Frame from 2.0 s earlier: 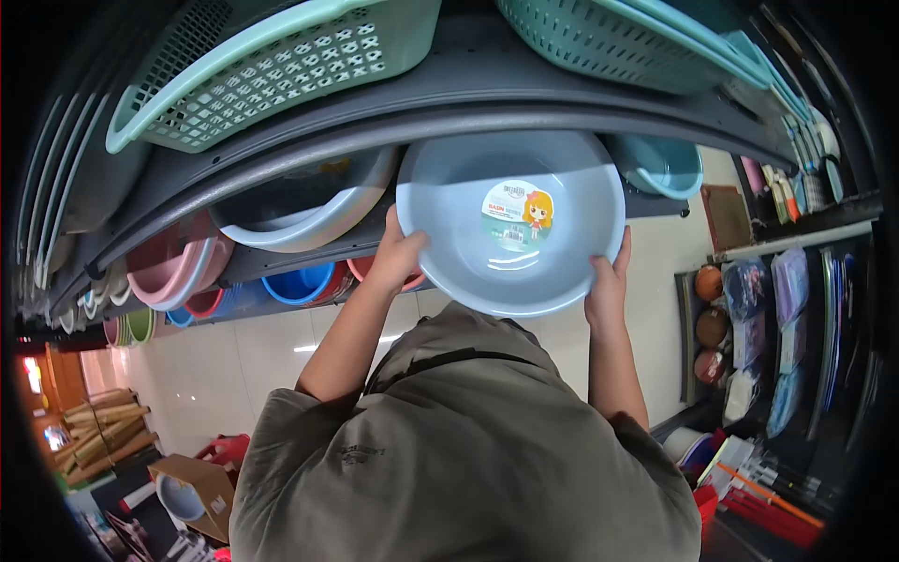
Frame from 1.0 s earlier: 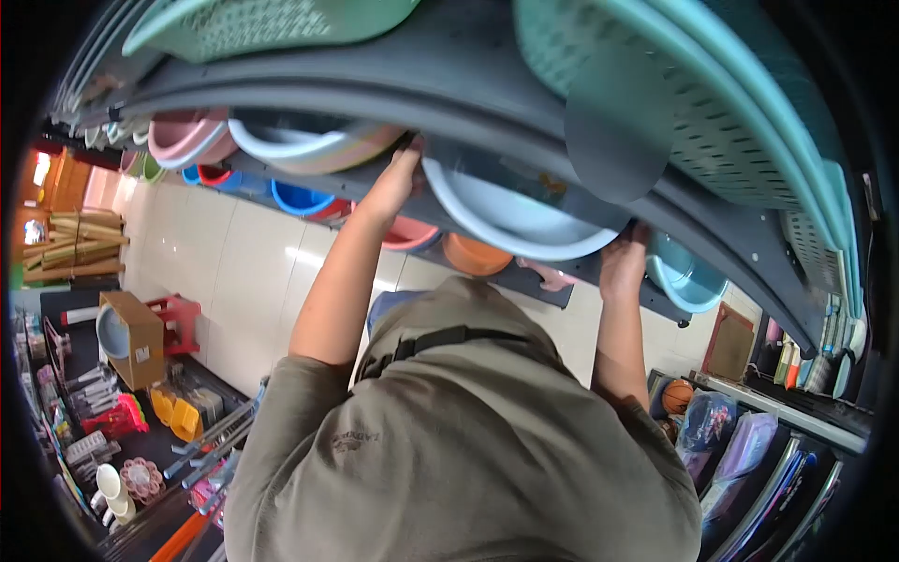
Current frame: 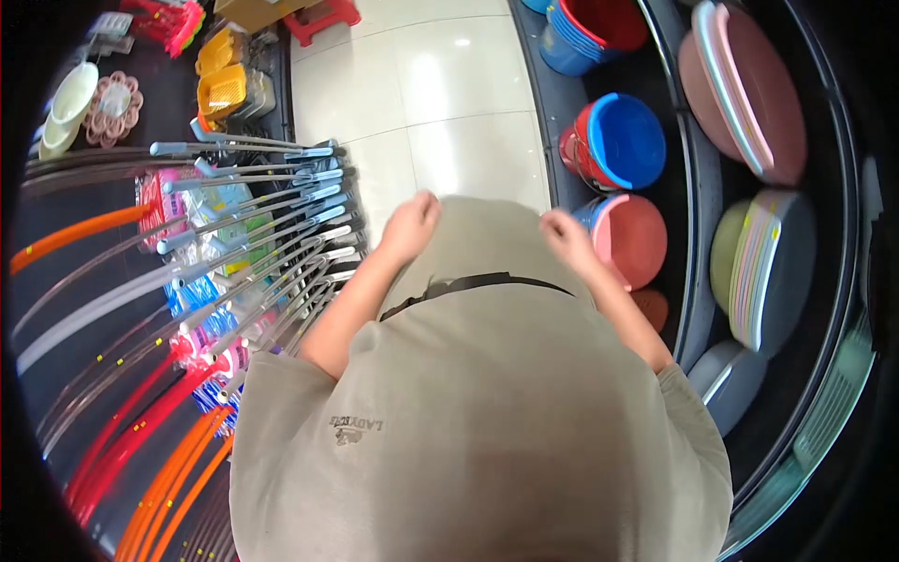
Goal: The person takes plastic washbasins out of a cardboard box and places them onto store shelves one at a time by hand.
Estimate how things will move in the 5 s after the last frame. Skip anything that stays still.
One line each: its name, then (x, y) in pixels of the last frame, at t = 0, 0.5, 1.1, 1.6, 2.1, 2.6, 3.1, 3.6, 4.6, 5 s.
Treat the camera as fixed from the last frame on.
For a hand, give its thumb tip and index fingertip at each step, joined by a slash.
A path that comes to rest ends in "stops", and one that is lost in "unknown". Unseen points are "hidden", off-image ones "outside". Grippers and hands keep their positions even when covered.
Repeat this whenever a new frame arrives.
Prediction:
light blue plastic washbasin: outside outside outside outside outside outside outside outside (321, 15) (443, 211)
left hand: (432, 199)/(426, 202) (363, 90)/(364, 97) (326, 14)/(326, 19) outside outside outside outside outside outside/(387, 5) (512, 126)/(527, 149)
right hand: (541, 226)/(542, 223) (500, 50)/(502, 51) outside outside outside outside outside unknown

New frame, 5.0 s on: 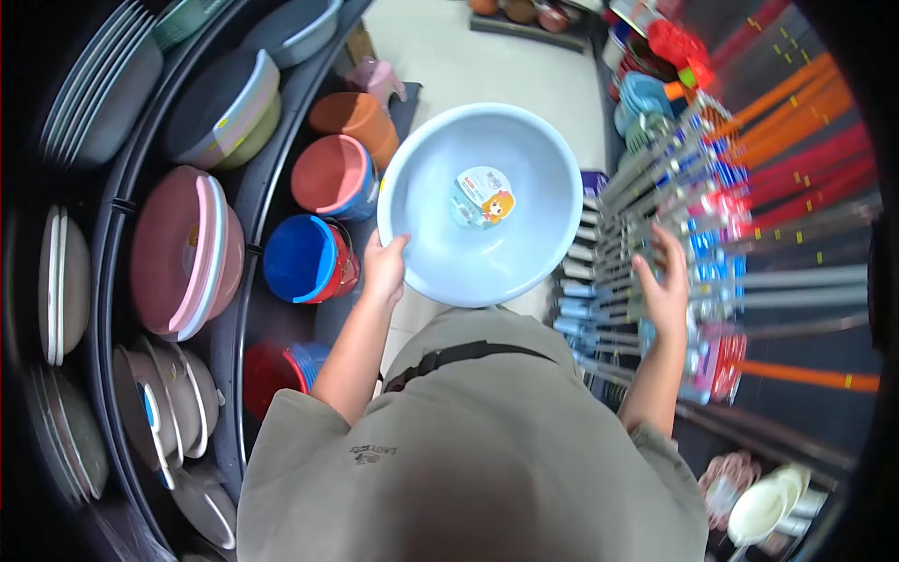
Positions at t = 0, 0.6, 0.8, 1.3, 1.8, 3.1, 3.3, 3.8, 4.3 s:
light blue plastic washbasin: (480, 205) (426, 76) (425, 23) outside (315, 5) (294, 27) (294, 27) hidden hidden
left hand: (409, 236)/(404, 220) (385, 129)/(378, 126) (377, 62)/(366, 60) (311, 13)/(296, 16) (287, 12)/(281, 21) (370, 122)/(372, 139) (446, 207)/(456, 217) (549, 190)/(552, 189) (528, 264)/(526, 254)
right hand: (637, 261)/(655, 228) (501, 88)/(504, 80) (482, 43)/(497, 36) outside outside (357, 42)/(360, 51) (363, 109)/(367, 116) (374, 204)/(375, 205) (359, 302)/(360, 297)

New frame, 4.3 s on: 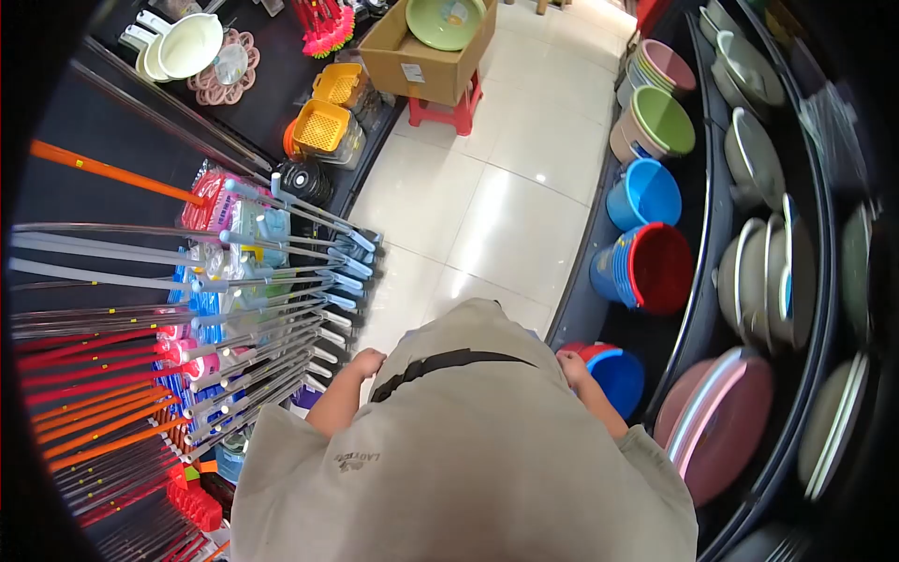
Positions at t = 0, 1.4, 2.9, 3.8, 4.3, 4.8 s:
light green plastic washbasin: (445, 18) (445, 18) (446, 8) outside (555, 45) (550, 312)
left hand: (384, 357)/(383, 365) (384, 147)/(383, 154) outside outside outside (584, 161)/(615, 177)
right hand: (555, 352)/(553, 356) (559, 209)/(558, 215) (473, 153)/(474, 161) (456, 189)/(459, 196) (465, 198)/(472, 208) (462, 287)/(474, 307)

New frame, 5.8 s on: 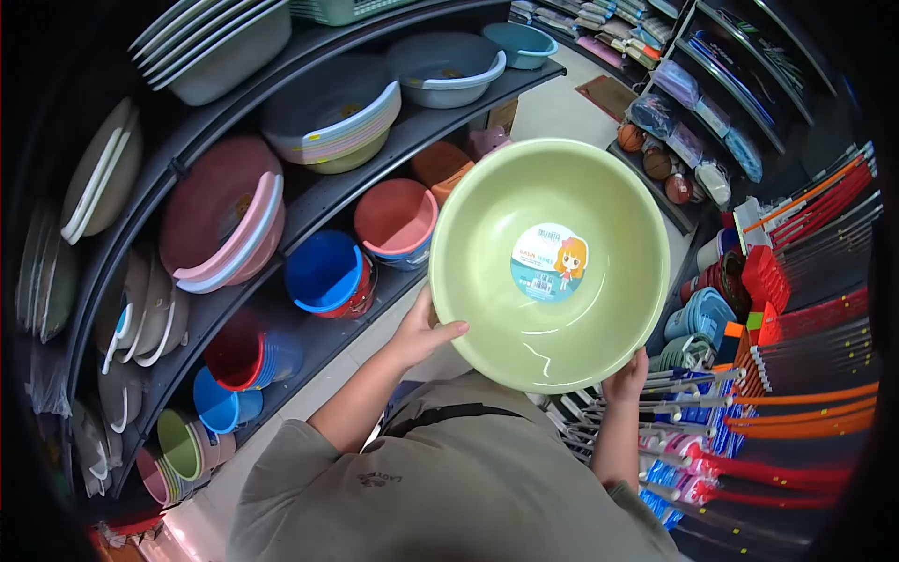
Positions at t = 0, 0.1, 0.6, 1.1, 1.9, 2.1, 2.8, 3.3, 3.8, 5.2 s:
light green plastic washbasin: (549, 266) (558, 243) (531, 129) (490, 69) (467, 66) (468, 75) (447, 65) stops
left hand: (466, 327)/(451, 273) (482, 307)/(463, 257) (483, 182)/(455, 152) (458, 103)/(435, 91) (436, 69)/(412, 68) (440, 80)/(419, 81) (453, 217)/(452, 230) (556, 396)/(562, 394) (555, 372)/(559, 372) (446, 555)/(447, 551)
right hand: (642, 347)/(622, 324) (650, 324)/(629, 304) (623, 179)/(622, 160) (570, 76)/(575, 67) (498, 35)/(491, 33) (495, 50)/(490, 42) (497, 112)/(492, 122) (453, 251)/(451, 257) (417, 306)/(419, 302) (308, 467)/(309, 460)

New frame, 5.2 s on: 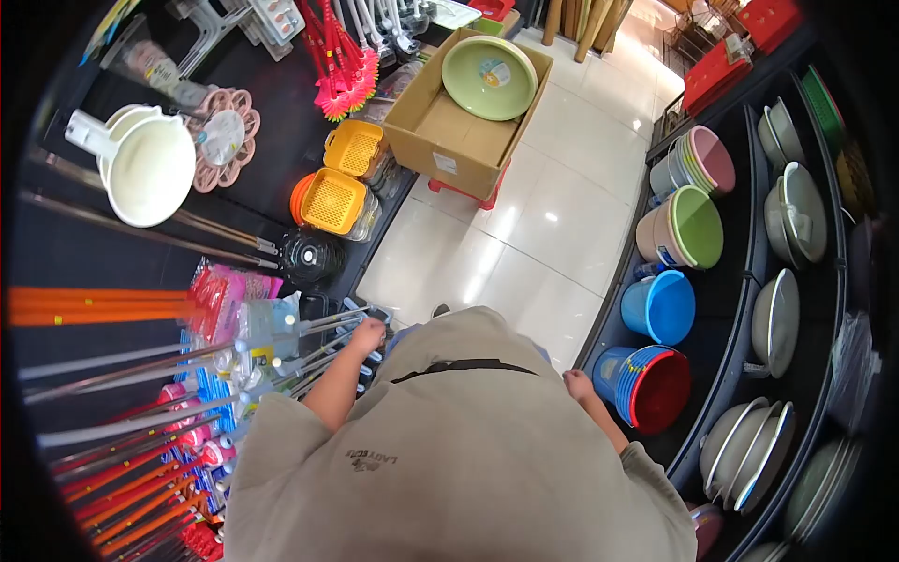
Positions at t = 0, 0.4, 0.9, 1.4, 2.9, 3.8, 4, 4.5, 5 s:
light green plastic washbasin: (489, 77) (489, 77) (489, 77) (489, 77) (484, 69) (563, 469) (547, 529) outside outside
left hand: (381, 328)/(383, 331) (407, 287)/(406, 288) (418, 222)/(414, 225) (441, 65)/(439, 61) (451, 52)/(442, 45) (559, 415)/(571, 419) (559, 481)/(566, 483) (552, 535)/(569, 542) outside
right hand: (562, 374)/(563, 375) (567, 325)/(565, 324) (593, 218)/(590, 221) (539, 271)/(539, 278) (467, 303)/(470, 307) (469, 480)/(484, 491) (463, 525)/(471, 536) (439, 551)/(435, 554) outside

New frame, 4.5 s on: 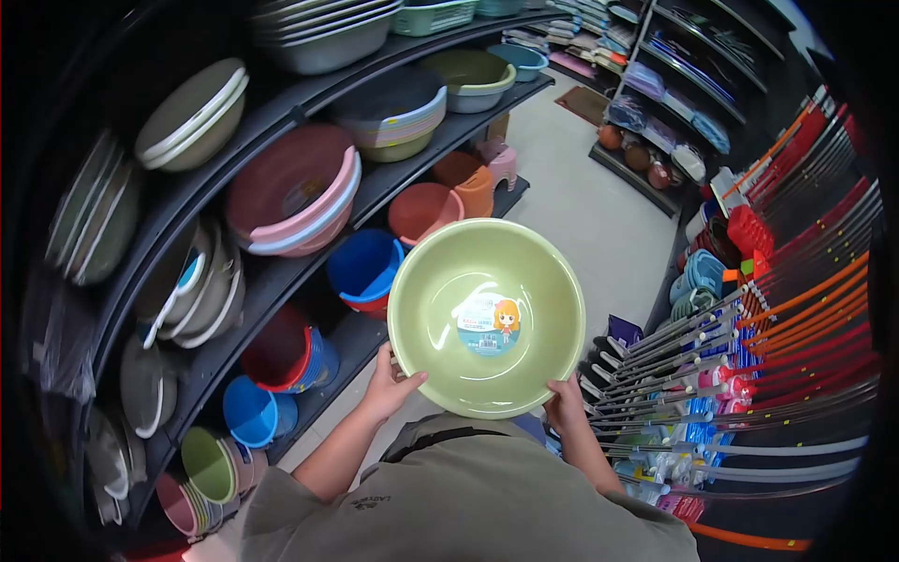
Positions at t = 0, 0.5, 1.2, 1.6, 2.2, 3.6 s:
light green plastic washbasin: (486, 318) (569, 206) (546, 82) (521, 47) (496, 60) (537, 57)
left hand: (425, 376)/(405, 340) (520, 258)/(490, 222) (517, 120)/(484, 101) (507, 81)/(474, 68) (471, 68)/(453, 66) (636, 177)/(627, 177)
right hand: (549, 383)/(552, 355) (625, 263)/(643, 242) (600, 118)/(609, 108) (573, 66)/(574, 64) (511, 54)/(505, 47) (601, 144)/(602, 152)

